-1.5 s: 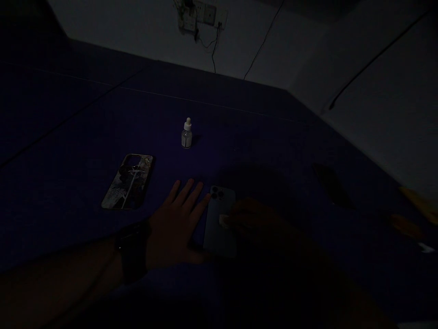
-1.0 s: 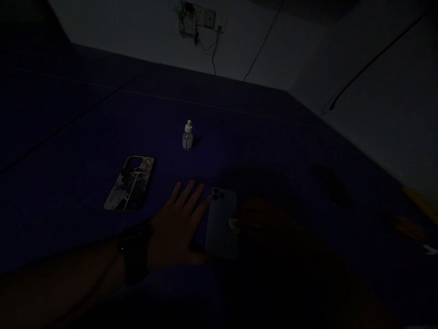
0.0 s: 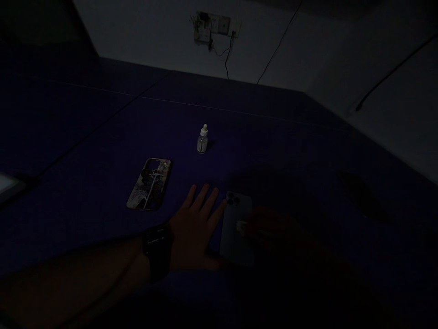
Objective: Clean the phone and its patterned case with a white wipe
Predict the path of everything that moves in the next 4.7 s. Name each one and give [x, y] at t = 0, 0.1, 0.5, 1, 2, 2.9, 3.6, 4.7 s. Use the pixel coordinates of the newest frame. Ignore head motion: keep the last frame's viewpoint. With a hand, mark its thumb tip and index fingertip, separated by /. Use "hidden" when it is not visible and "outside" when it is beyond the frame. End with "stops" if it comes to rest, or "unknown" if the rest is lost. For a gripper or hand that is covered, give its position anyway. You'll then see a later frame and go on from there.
white wipe: [242, 228] [245, 236] [249, 229] [246, 199] [246, 209] [248, 201] [247, 224] [246, 234]
right hand: [249, 229]/[243, 234] [248, 235]/[247, 240] [251, 232]/[248, 236] [252, 203]/[244, 202] [248, 211]/[246, 216] [253, 204]/[251, 209] [249, 224]/[248, 227] [249, 235]/[248, 240]

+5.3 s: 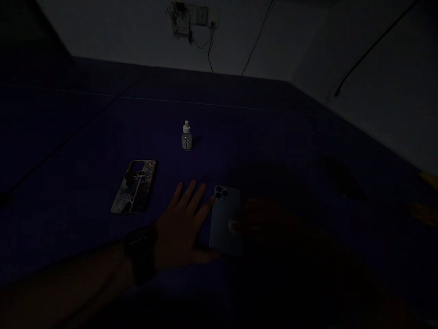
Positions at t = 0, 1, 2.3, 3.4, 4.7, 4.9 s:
white wipe: [233, 227] hidden [224, 207] [227, 207] [233, 239] [232, 212]

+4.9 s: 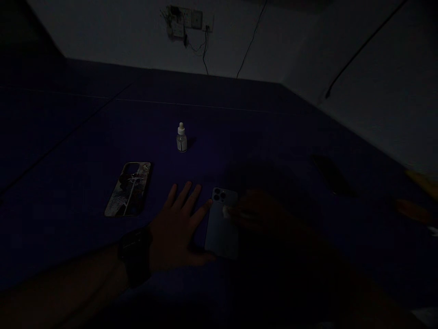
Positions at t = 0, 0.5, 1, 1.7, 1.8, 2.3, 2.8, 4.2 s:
white wipe: [227, 212] [225, 235] [224, 247] [227, 215] [231, 197] [226, 226] [227, 229] [235, 200]
left hand: [214, 263]/[211, 203] [215, 262]/[211, 203] [215, 261]/[211, 202] [215, 261]/[211, 203] [215, 261]/[211, 203] [214, 261]/[212, 203] [214, 261]/[213, 202] [202, 245]/[215, 207]
right hand: [230, 217]/[230, 219] [229, 237]/[227, 237] [227, 249]/[229, 253] [231, 222]/[226, 220] [234, 203]/[229, 201] [231, 228]/[227, 228] [231, 231]/[227, 231] [240, 206]/[231, 199]

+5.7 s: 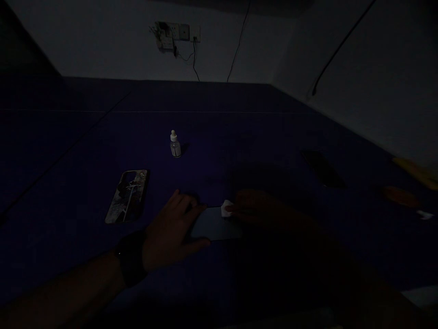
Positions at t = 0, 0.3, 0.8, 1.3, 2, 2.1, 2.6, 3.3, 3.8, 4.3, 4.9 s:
white wipe: [227, 208] [222, 207] [231, 210] [225, 216] [225, 225] [233, 224] [228, 205] [222, 205] [231, 213] [223, 206] [234, 225]
right hand: [230, 215]/[222, 215] [228, 212]/[223, 214] [232, 218]/[222, 218] [232, 222]/[224, 223] [236, 230]/[227, 233] [237, 232]/[228, 234] [233, 212]/[224, 212] [230, 212]/[220, 211] [234, 218]/[225, 219] [229, 214]/[220, 214] [239, 229]/[233, 233]

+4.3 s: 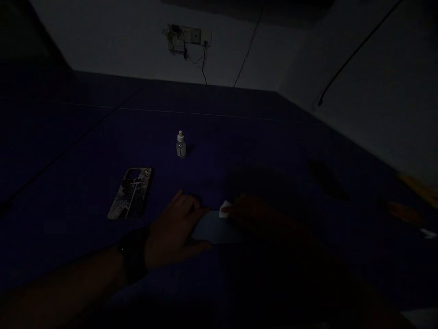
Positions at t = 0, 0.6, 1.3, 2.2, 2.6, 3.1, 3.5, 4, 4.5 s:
white wipe: [225, 209] [235, 229] [238, 211] [224, 225] [236, 209] [235, 208] [229, 224] [225, 227] [242, 226]
right hand: [230, 218]/[221, 217] [240, 234]/[233, 237] [242, 217]/[235, 219] [232, 230]/[225, 231] [240, 213]/[234, 216] [235, 215]/[228, 216] [234, 230]/[226, 231] [237, 234]/[230, 235] [245, 231]/[238, 233]

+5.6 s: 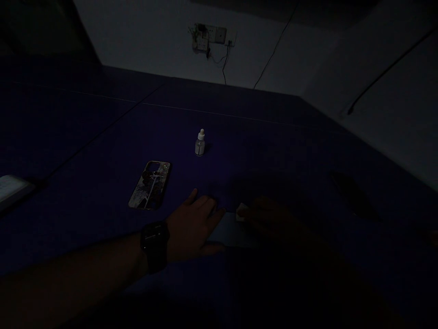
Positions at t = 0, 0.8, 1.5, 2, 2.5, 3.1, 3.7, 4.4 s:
white wipe: [241, 212] [243, 212] [250, 218] [238, 226] [249, 227] [247, 226] [253, 212] [254, 218]
right hand: [250, 220]/[239, 218] [252, 220]/[242, 216] [252, 224]/[243, 225] [249, 231]/[243, 235] [258, 233]/[248, 237] [252, 232]/[246, 237] [255, 218]/[246, 220] [258, 220]/[253, 222]

